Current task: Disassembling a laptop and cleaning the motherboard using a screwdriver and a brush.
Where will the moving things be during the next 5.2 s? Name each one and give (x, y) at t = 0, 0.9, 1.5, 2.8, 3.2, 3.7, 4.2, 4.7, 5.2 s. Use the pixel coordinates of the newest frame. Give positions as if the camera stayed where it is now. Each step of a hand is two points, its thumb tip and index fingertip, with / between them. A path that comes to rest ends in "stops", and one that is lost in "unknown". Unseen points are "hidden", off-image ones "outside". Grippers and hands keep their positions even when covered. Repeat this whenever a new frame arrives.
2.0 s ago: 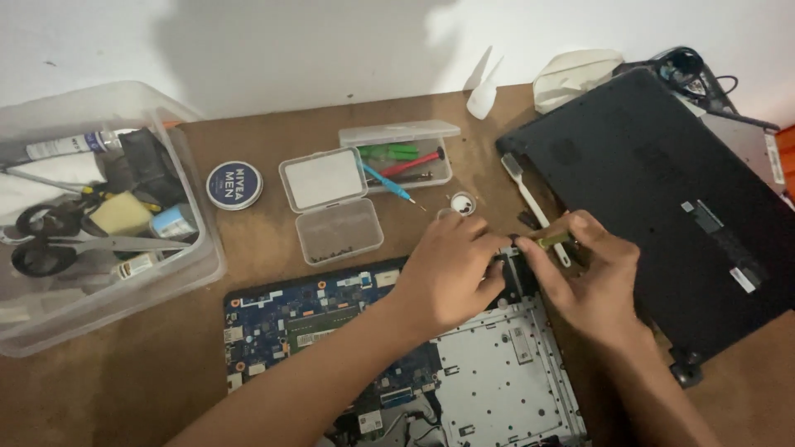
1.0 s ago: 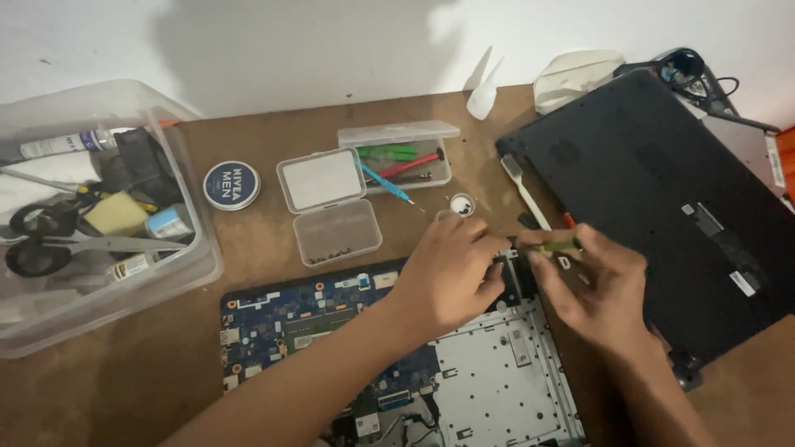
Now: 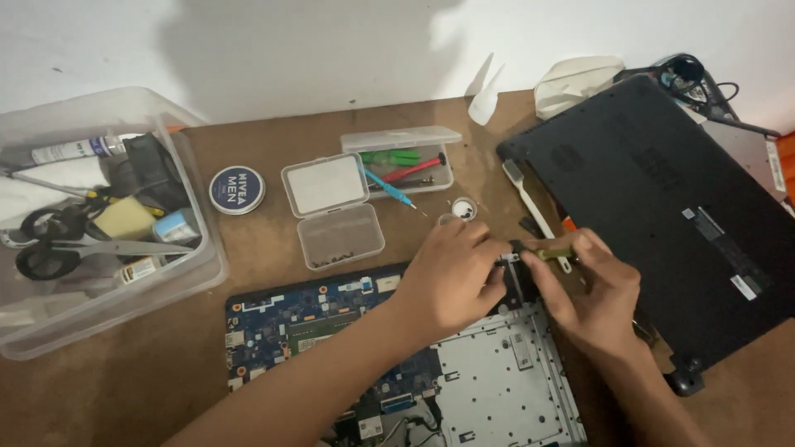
right hand: (525, 259)/(538, 234) (534, 256)/(582, 214) (537, 253)/(586, 207) (529, 251)/(557, 209) (528, 262)/(571, 210) (524, 254)/(563, 213) (526, 254)/(568, 226) (533, 255)/(575, 220) (535, 253)/(539, 221)

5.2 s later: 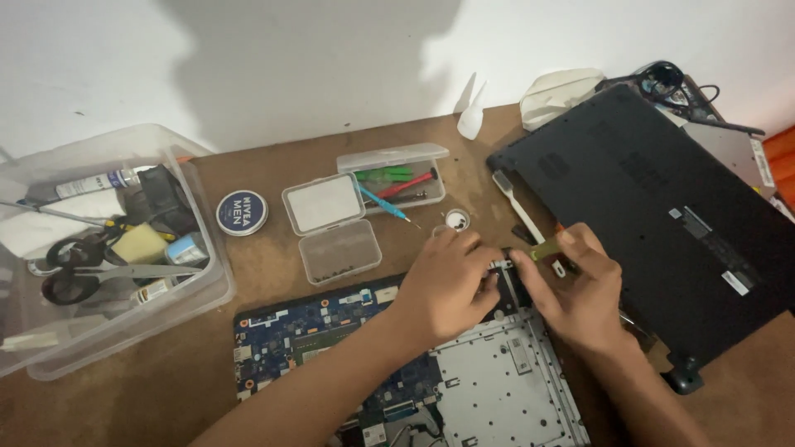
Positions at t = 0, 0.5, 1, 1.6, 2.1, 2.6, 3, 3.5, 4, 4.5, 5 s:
left hand: (492, 279)/(495, 262) (491, 277)/(493, 262) (495, 277)/(494, 262) (493, 277)/(499, 258) (493, 276)/(496, 259) (490, 276)/(496, 259) (493, 278)/(497, 263) (493, 279)/(497, 260) (499, 284)/(498, 262) (513, 332)/(494, 263) (517, 332)/(487, 264)
right hand: (526, 258)/(525, 227) (519, 260)/(554, 220) (522, 258)/(555, 215) (521, 262)/(567, 217) (517, 252)/(551, 214) (527, 258)/(564, 225) (522, 260)/(570, 210) (520, 268)/(561, 228) (524, 276)/(560, 228) (528, 269)/(565, 218) (522, 269)/(550, 224)

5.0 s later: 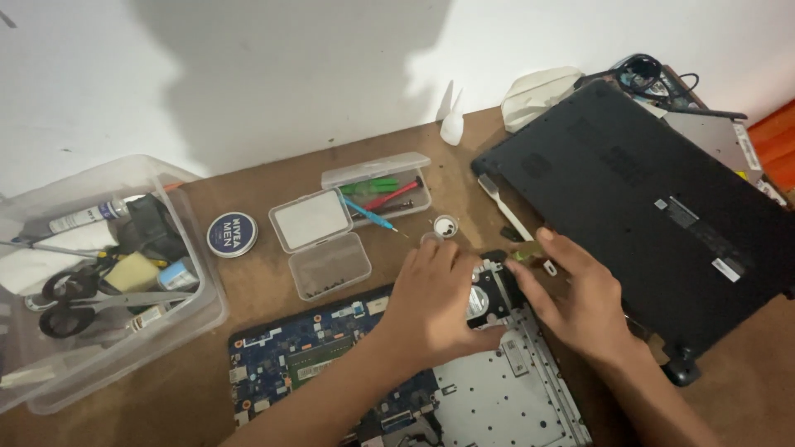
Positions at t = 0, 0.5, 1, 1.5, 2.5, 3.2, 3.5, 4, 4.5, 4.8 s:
right hand: (510, 269)/(534, 222) (501, 266)/(534, 218) (500, 267)/(539, 216) (495, 262)/(528, 223) (516, 259)/(555, 214) (498, 267)/(528, 227) (511, 272)/(531, 239) (497, 259)/(519, 221) (497, 261)/(520, 222) (498, 261)/(532, 224)

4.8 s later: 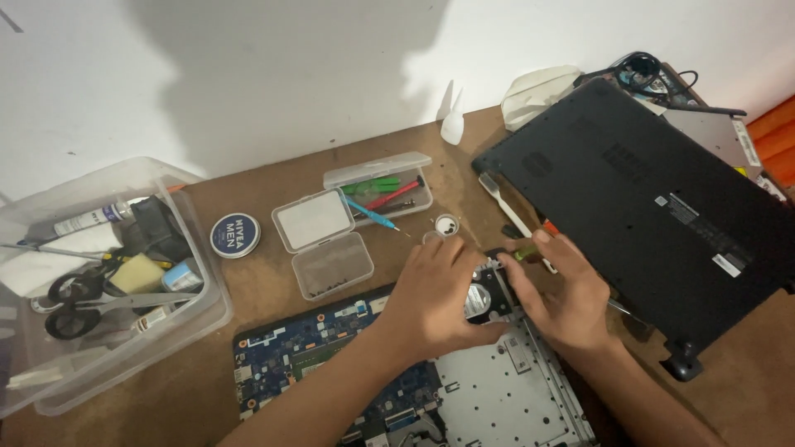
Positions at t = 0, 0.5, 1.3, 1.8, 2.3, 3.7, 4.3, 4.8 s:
green-handled screwdriver: (524, 252) (523, 254) (515, 254) (513, 255) (523, 250) (518, 249) (543, 249) (524, 259)
left hand: (501, 328)/(483, 265) (500, 328)/(482, 264) (499, 326)/(480, 266) (501, 327)/(480, 264) (500, 328)/(482, 266) (504, 326)/(478, 264) (474, 353)/(446, 295) (466, 348)/(433, 274)
right hand: (499, 259)/(532, 221) (503, 263)/(532, 224) (501, 260)/(521, 219) (504, 270)/(527, 230) (505, 264)/(536, 225) (512, 262)/(527, 222) (541, 268)/(571, 210) (525, 285)/(518, 242)

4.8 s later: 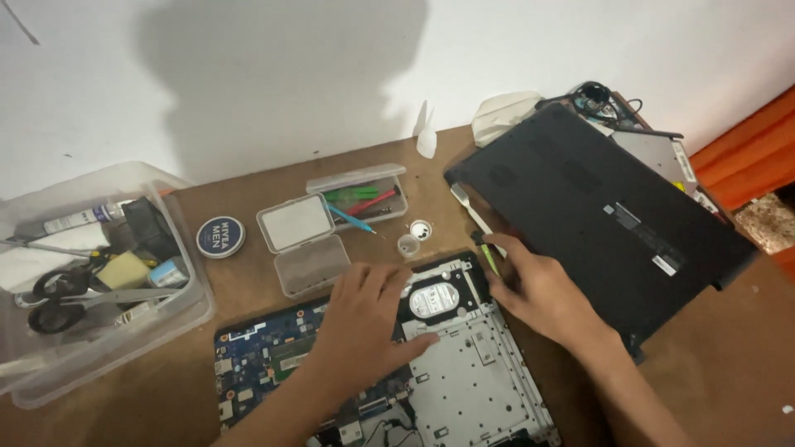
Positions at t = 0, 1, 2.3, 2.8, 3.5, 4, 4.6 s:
white toothbrush: (479, 222) (478, 222) (429, 240) (433, 255) (411, 275) (405, 274) (398, 272)
opened laptop with exposed blue motherboard: (379, 372) (379, 372) (374, 403) stops
left hand: (437, 339)/(408, 271) (366, 339)/(347, 286) (203, 323)/(253, 308) (235, 333)/(261, 320) (330, 342)/(334, 309) (327, 346)/(337, 314) outside/(370, 422)
right hand: (491, 282)/(484, 243) (501, 244)/(499, 236) (448, 254)/(452, 253) (448, 275)/(451, 269) (424, 293)/(426, 290) (430, 287)/(427, 290) (420, 292)/(423, 293)

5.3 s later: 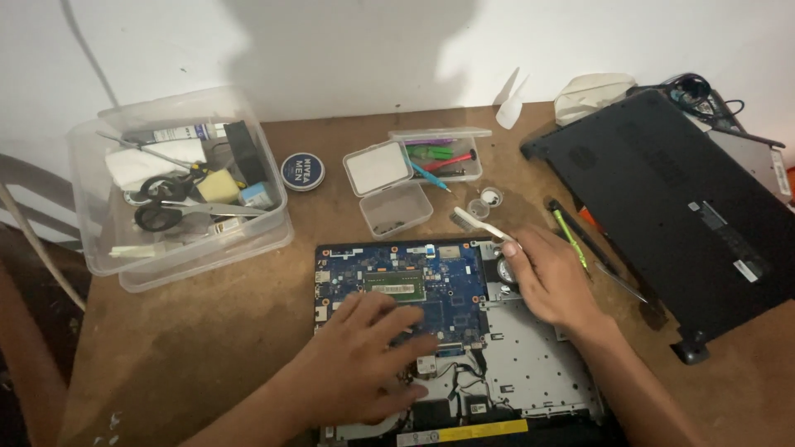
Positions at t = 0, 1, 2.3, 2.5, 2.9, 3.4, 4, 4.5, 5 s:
white toothbrush: (487, 227) (512, 347) (551, 332) (551, 331) (549, 331) (551, 330) (550, 321) (523, 332) (524, 328)
left hand: (425, 393)/(434, 345) (330, 356)/(370, 346) (303, 312)/(308, 304) (302, 311)/(298, 315) (303, 314)/(300, 317) (318, 314)/(331, 300) stops
right hand: (510, 245)/(511, 258) (501, 352)/(479, 334) (513, 349)/(496, 327) (515, 350)/(494, 327) (513, 348)/(491, 323) (513, 343)/(489, 322) (508, 334)/(487, 302) (499, 337)/(488, 310) (497, 335)/(485, 311)

